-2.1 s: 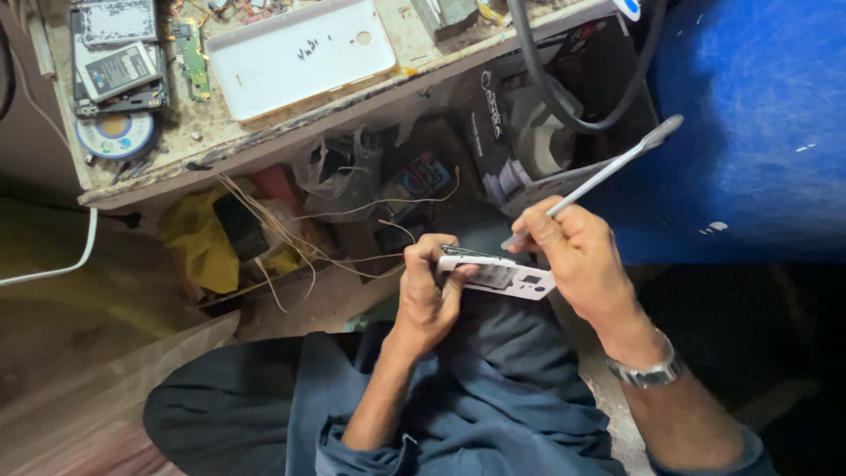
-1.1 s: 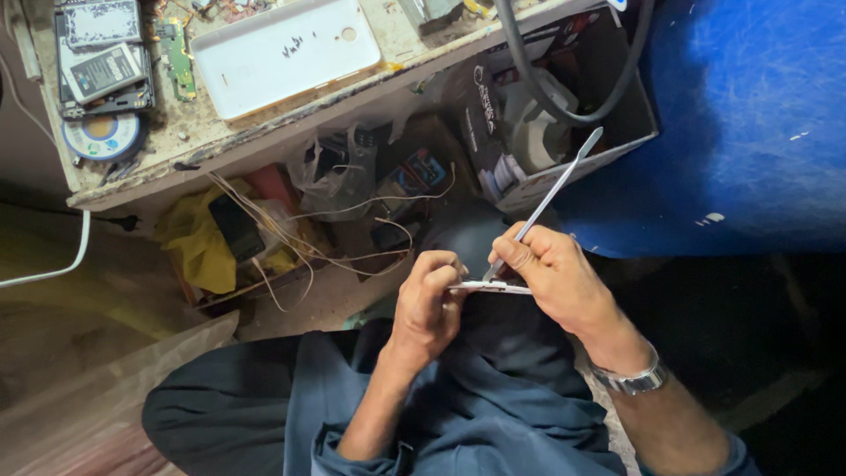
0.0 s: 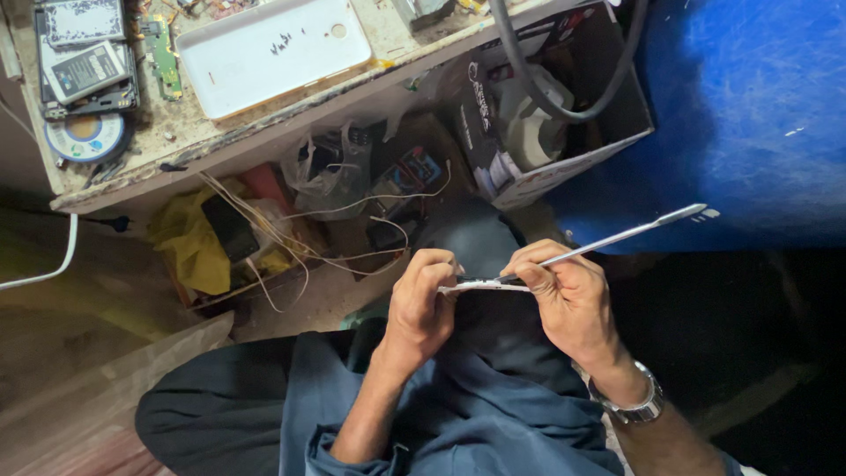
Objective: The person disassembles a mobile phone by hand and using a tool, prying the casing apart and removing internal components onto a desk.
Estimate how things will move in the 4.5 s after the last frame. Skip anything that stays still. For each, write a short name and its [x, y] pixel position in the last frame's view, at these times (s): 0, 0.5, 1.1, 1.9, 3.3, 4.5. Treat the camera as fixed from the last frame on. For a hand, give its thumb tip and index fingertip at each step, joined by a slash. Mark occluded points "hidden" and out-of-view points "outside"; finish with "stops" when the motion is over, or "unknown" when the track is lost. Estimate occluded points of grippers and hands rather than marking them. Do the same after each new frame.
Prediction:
metal pry tool: [601, 243] [605, 270] [604, 245] [592, 247] [599, 227] [568, 263]
right hand: [515, 265]/[513, 269] [507, 279]/[511, 272] [507, 271]/[506, 271] [499, 272]/[503, 270] [514, 249]/[509, 258] [491, 270]/[502, 268]

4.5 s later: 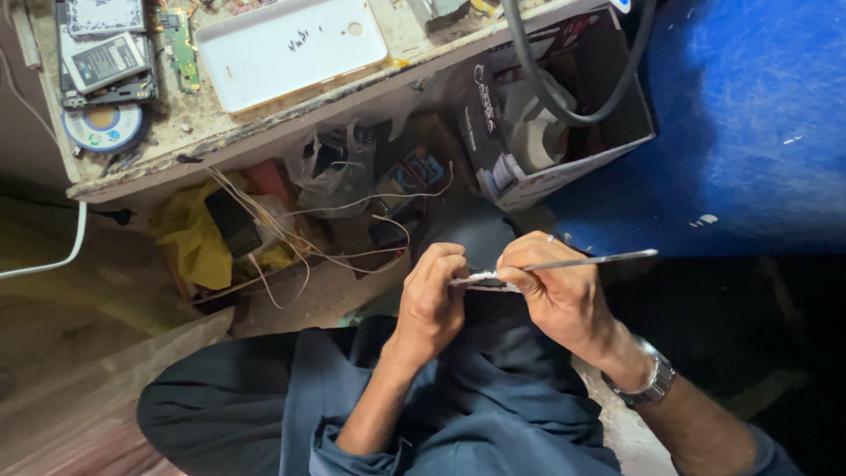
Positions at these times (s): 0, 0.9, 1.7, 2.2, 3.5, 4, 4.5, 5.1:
metal pry tool: [576, 263] [544, 195] [550, 204] [593, 203] [544, 189] [557, 230] [524, 184] [602, 248]
right hand: [500, 269]/[510, 267] [498, 247]/[501, 264] [494, 250]/[501, 254] [522, 238]/[508, 249] [498, 244]/[497, 262] [493, 254]/[500, 254] [490, 237]/[492, 257] [513, 267]/[515, 267]

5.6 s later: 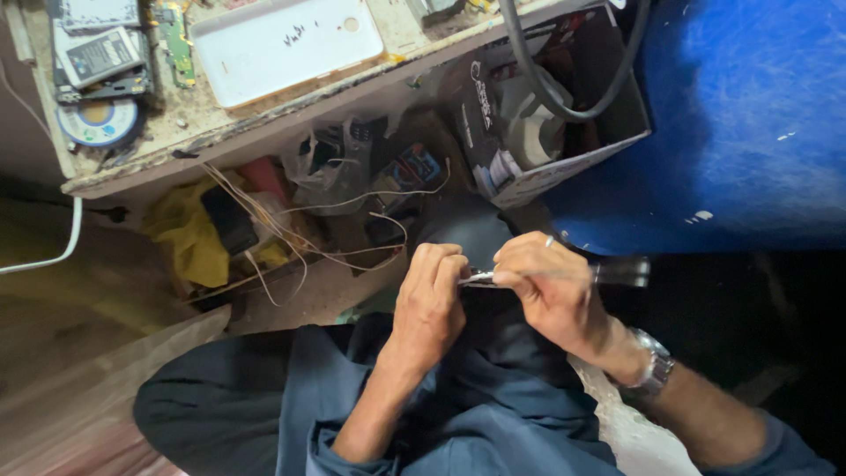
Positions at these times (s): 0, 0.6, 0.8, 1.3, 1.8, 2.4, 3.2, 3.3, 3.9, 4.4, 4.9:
phone body with blue circuit board: [481, 276] [491, 268] [493, 267] [501, 268] [509, 265] [506, 272] [517, 283] stops
white plastic phone midframe: [482, 282] [495, 276] [497, 275] [506, 277] [514, 273] [513, 278] [520, 287] stops
metal pry tool: [568, 274] [614, 199] [611, 222] [593, 229] [613, 236] [629, 247] [649, 239] [649, 240] [657, 229] [656, 235] [636, 273]
left hand: [456, 282]/[463, 264] [449, 283]/[457, 262] [459, 277]/[462, 261] [483, 290]/[493, 258] [498, 277]/[501, 260] [495, 299]/[501, 275] [500, 306]/[506, 283] [501, 304]/[506, 283] [502, 291]/[508, 270] [503, 294]/[510, 268] [502, 293]/[506, 274]
right hand: [494, 271]/[501, 268] [558, 220]/[535, 235] [563, 230]/[538, 240] [558, 238]/[531, 246] [572, 240]/[541, 247] [583, 251]/[553, 253] [561, 269]/[552, 271] [562, 269]/[552, 271] [577, 254]/[557, 257] [568, 261]/[556, 261] [545, 278]/[550, 269]

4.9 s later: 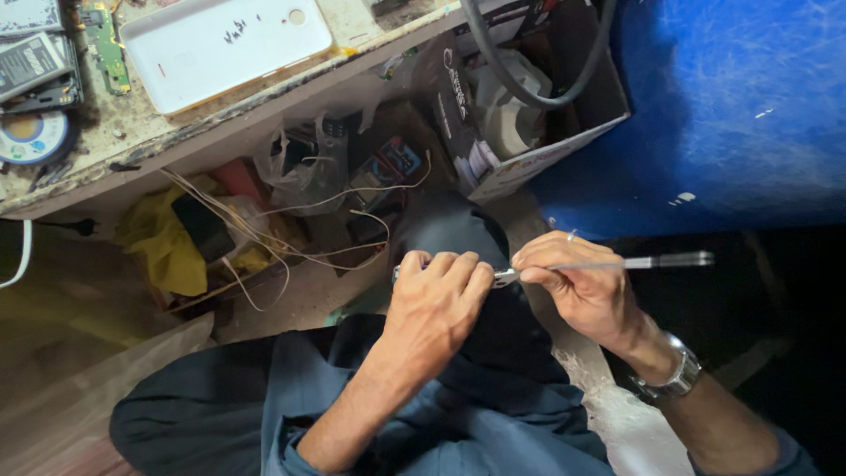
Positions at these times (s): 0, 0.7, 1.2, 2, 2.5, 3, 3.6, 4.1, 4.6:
phone body with blue circuit board: [497, 275] [459, 268] [466, 282] [453, 274] [455, 268] [462, 277] [442, 272] [450, 277] [453, 282]
white plastic phone midframe: [501, 279] [467, 275] [464, 269] [441, 270] [439, 270] [449, 272] [448, 262] [457, 266] [458, 271]
metal pry tool: [611, 264] [628, 221] [555, 309] [527, 334] [531, 325] [533, 333] [611, 297] [621, 289] [591, 311]
left hand: [480, 291]/[482, 271] [442, 277]/[454, 263] [440, 262]/[422, 256] [452, 256]/[398, 198] [463, 276]/[415, 188] [467, 279]/[404, 190] [465, 291]/[420, 205] [472, 290]/[426, 209] [481, 295]/[430, 214]
right hand: [520, 274]/[526, 264] [576, 234]/[548, 242] [498, 265]/[496, 244] [479, 339]/[466, 270] [483, 316]/[465, 267] [481, 327]/[475, 272] [552, 278]/[527, 247] [533, 281]/[527, 266] [506, 288]/[509, 271]

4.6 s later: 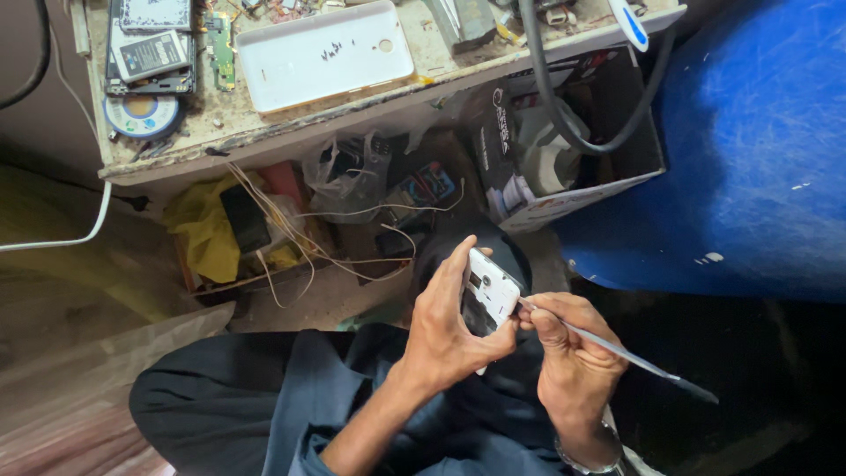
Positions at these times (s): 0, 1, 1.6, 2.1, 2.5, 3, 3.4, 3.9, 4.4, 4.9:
phone body with blue circuit board: [484, 301] [484, 308] [485, 306] [484, 307] [484, 308] [489, 307] [503, 314] [503, 318] [503, 325] [548, 334]
white plastic phone midframe: [490, 291] [489, 296] [490, 294] [489, 295] [490, 295] [481, 299] [469, 319] [436, 314] [409, 315] [334, 104]
metal pry tool: [616, 349] [601, 328] [599, 336] [592, 323] [585, 323] [598, 329] [583, 353] [595, 336] [598, 330] [652, 350]
left hand: [508, 317]/[471, 233] [509, 311]/[460, 242] [511, 307]/[458, 243] [510, 312]/[458, 244] [511, 313]/[462, 245] [506, 318]/[462, 242] [488, 311]/[469, 246] [410, 291]/[449, 260] [392, 292]/[405, 252] [303, 70]/outside
right hand: [534, 315]/[538, 299] [544, 309]/[552, 286] [534, 305]/[553, 308] [544, 301]/[555, 304] [546, 302]/[554, 305] [571, 312]/[568, 310] [523, 305]/[516, 289] [528, 292]/[518, 278] [531, 294]/[516, 280] [578, 303]/[563, 291]

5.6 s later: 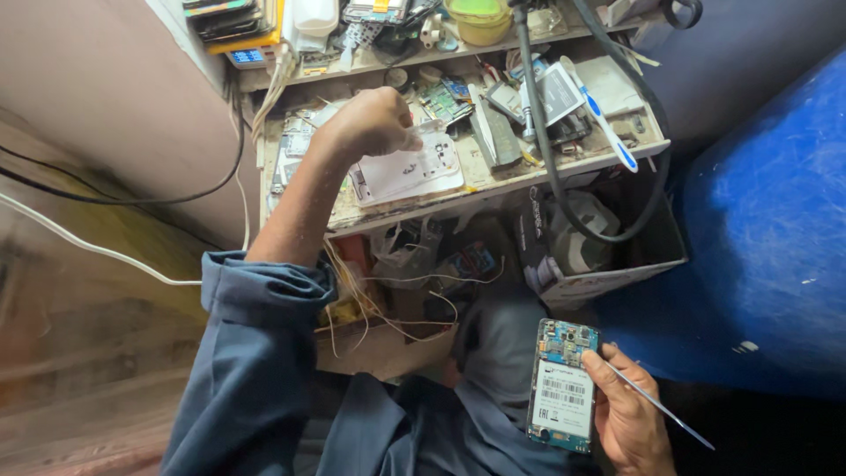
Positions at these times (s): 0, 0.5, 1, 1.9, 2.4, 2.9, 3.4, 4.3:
phone body with blue circuit board: [563, 385] [528, 356] [525, 354] [514, 360] stops
metal pry tool: [654, 402] [615, 363] [595, 370] [576, 329] [504, 319] [490, 303] [485, 306] [504, 297]
left hand: [416, 148]/[403, 136] [478, 295]/[478, 275] [497, 326]/[500, 300] [486, 330]/[487, 313] [482, 322]/[490, 311] stops
right hand: [593, 359]/[581, 349] [551, 326]/[537, 314] [539, 331]/[537, 308] [545, 329]/[540, 320] [499, 334]/[498, 320] [499, 327]/[502, 321] [498, 327]/[503, 319] [499, 330]/[506, 315]

